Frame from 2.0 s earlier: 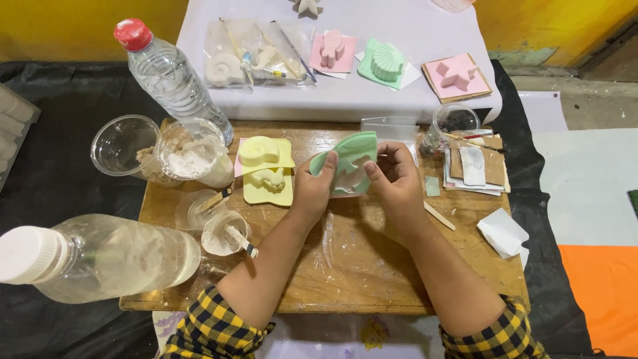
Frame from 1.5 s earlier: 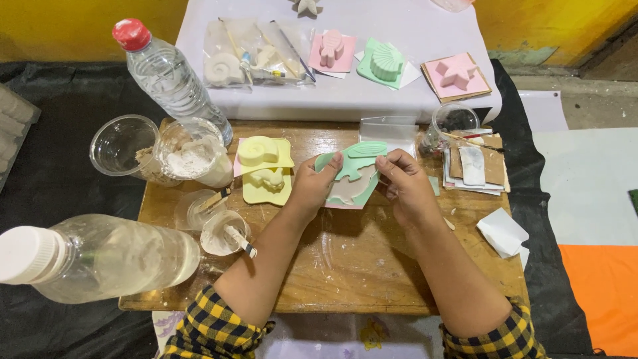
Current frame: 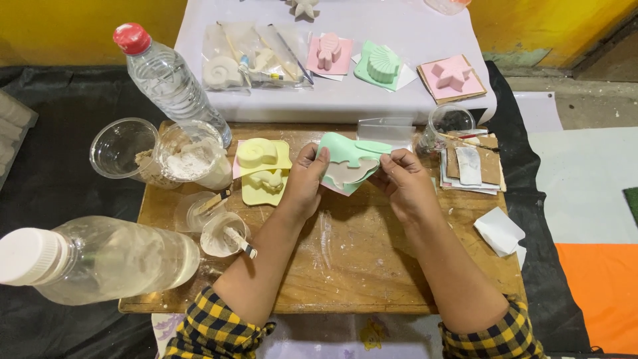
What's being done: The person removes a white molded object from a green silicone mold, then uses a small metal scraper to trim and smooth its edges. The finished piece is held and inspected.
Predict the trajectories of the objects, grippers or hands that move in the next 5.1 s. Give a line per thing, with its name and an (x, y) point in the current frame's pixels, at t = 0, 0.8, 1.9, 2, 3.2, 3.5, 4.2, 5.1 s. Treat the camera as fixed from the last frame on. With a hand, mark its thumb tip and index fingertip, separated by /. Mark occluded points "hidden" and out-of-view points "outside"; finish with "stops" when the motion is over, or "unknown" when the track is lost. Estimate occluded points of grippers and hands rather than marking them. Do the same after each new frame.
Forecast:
green silicone dolphin mold: (350, 160) (348, 159) (357, 160) (356, 160) (366, 145) (365, 147) (359, 150) (364, 166)
white molded dolphin: (349, 173) (348, 174) (355, 172) (354, 172) (364, 161) (361, 162) (352, 166) (349, 165)
right hand: (384, 156)/(389, 163) (384, 160)/(390, 165) (394, 154)/(398, 159) (392, 155)/(397, 160) (407, 147)/(407, 152) (404, 151)/(403, 155) (390, 159)/(395, 147) (359, 175)/(366, 166)

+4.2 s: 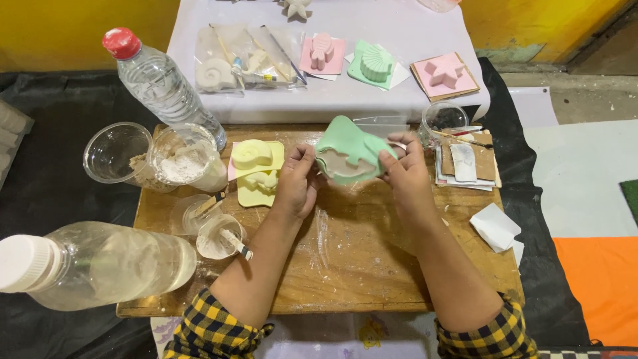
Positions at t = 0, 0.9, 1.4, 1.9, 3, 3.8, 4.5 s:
green silicone dolphin mold: (352, 149) (357, 164) (357, 167) (356, 169) (355, 179) (351, 180) (357, 174)
white molded dolphin: (345, 165) (342, 164) (346, 163) (344, 167) (340, 180) (344, 179) (353, 177)
left hand: (313, 150)/(312, 156) (322, 151)/(328, 162) (317, 150)/(320, 162) (319, 153)/(322, 163) (327, 152)/(329, 165) (325, 157)/(328, 165) (332, 158)/(331, 172)
right hand: (382, 157)/(387, 145) (352, 174)/(358, 164) (363, 169)/(371, 165) (358, 172)/(361, 157) (365, 165)/(373, 176) (366, 161)/(375, 170) (373, 156)/(378, 162)

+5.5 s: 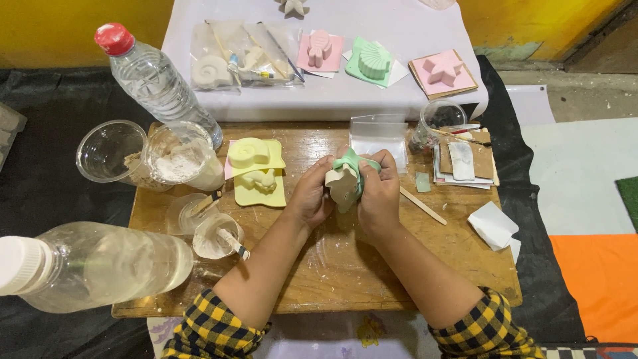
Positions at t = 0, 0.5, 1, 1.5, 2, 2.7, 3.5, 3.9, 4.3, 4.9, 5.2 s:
green silicone dolphin mold: (356, 170) (365, 166) (347, 169) (348, 176) (362, 154) (338, 151) (361, 154) (364, 153) (370, 156) (352, 151) (342, 143)
white molded dolphin: (342, 184) (361, 168) (343, 171) (339, 176) (347, 159) (310, 151) (346, 146) (345, 149) (360, 149) (326, 154) (318, 149)
left hand: (337, 156)/(339, 161) (333, 157)/(336, 157) (324, 152)/(333, 154) (322, 154)/(335, 154) (370, 185)/(336, 140) (327, 160)/(306, 143) (321, 153)/(322, 154) (325, 157)/(322, 154) (344, 175)/(352, 165) (336, 157)/(324, 143) (320, 149)/(318, 143)
right hand: (360, 162)/(367, 169) (382, 157)/(389, 165) (367, 149)/(363, 144) (360, 153)/(362, 162) (378, 152)/(380, 159) (332, 176)/(342, 154) (371, 150)/(365, 146) (369, 149)/(365, 144) (384, 147)/(373, 146) (341, 175)/(350, 154) (330, 180)/(342, 151)

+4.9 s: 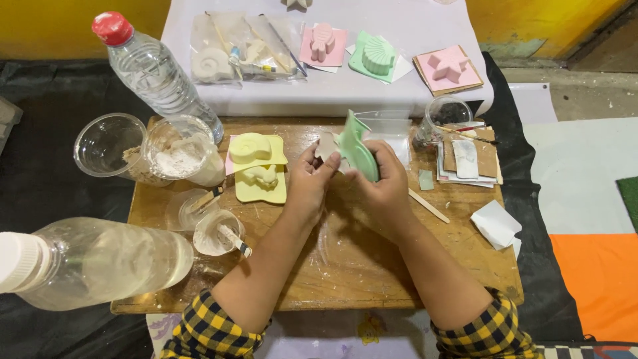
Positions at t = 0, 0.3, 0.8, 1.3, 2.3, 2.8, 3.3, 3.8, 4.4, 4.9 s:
green silicone dolphin mold: (356, 148) (346, 139) (345, 138) (342, 135) (358, 145) (373, 159) (379, 172) (374, 172) (378, 167) (378, 166)
white molded dolphin: (329, 151) (321, 145) (321, 144) (322, 149) (332, 149) (344, 157) stops
left hand: (340, 154)/(327, 139) (324, 145)/(321, 139) (323, 146)/(317, 138) (320, 147)/(320, 143) (333, 155)/(326, 143) (349, 171)/(340, 141) (348, 174)/(341, 145) (347, 170)/(339, 142) (346, 170)/(342, 146) (343, 166)/(337, 140)
right hand: (346, 172)/(354, 151) (334, 177)/(347, 148) (360, 161)/(359, 164) (360, 162)/(358, 160) (375, 169)/(361, 157) (360, 183)/(373, 122) (358, 186)/(374, 161) (361, 176)/(369, 160) (369, 172)/(368, 152) (378, 168)/(375, 148)

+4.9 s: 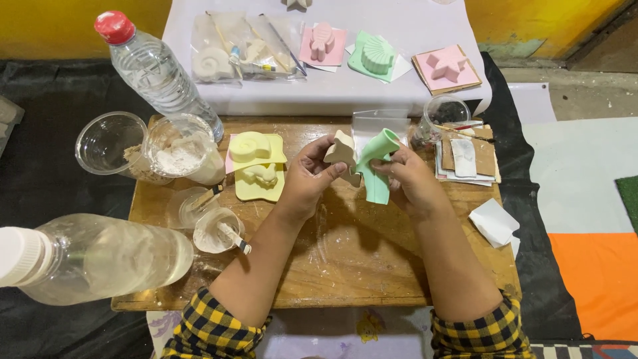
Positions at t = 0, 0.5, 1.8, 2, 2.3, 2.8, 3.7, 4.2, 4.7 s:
green silicone dolphin mold: (377, 164) (371, 157) (374, 156) (371, 166) (379, 171) (365, 151) (302, 146) (249, 135) (250, 134)
white molded dolphin: (342, 156) (327, 147) (357, 187) (352, 177) (349, 183) (338, 165) (333, 151) (331, 142) (325, 144)
left hand: (342, 164)/(336, 138) (321, 149)/(323, 134) (350, 192)/(362, 163) (348, 179)/(353, 156) (344, 179)/(357, 162) (332, 163)/(346, 143) (334, 156)/(335, 142) (331, 149)/(327, 136) (319, 148)/(318, 118)
right hand: (377, 166)/(374, 146) (370, 164)/(380, 132) (390, 142)/(403, 139) (386, 142)/(391, 144) (397, 140)/(386, 150) (390, 159)/(380, 122) (302, 126)/(297, 110) (264, 148)/(274, 105) (351, 164)/(364, 124)

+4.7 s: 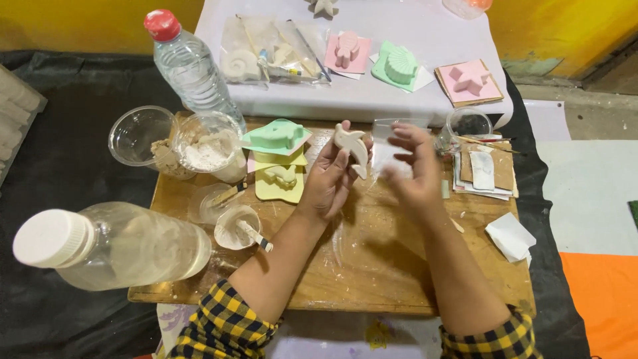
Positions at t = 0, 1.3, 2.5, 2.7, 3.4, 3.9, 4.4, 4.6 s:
white molded dolphin: (351, 149) (378, 157) (385, 150) (382, 153) (343, 141) (344, 141) (359, 147) (362, 149)
small gray-green square scraper: hidden (456, 186) (456, 186) (456, 186) (448, 187) (439, 181) (419, 161) (413, 157)
left hand: (345, 152)/(344, 123) (368, 168)/(359, 143) (366, 160)/(352, 130) (385, 183)/(365, 136) (346, 153)/(337, 130) (347, 154)/(338, 133) (364, 166)/(354, 132) (367, 169)/(357, 135)
right hand: (380, 168)/(393, 131) (401, 157)/(405, 136) (378, 168)/(390, 146) (375, 168)/(378, 147) (446, 195)/(444, 184) (438, 182)/(433, 182) (407, 162)/(414, 164) (402, 157)/(407, 158)

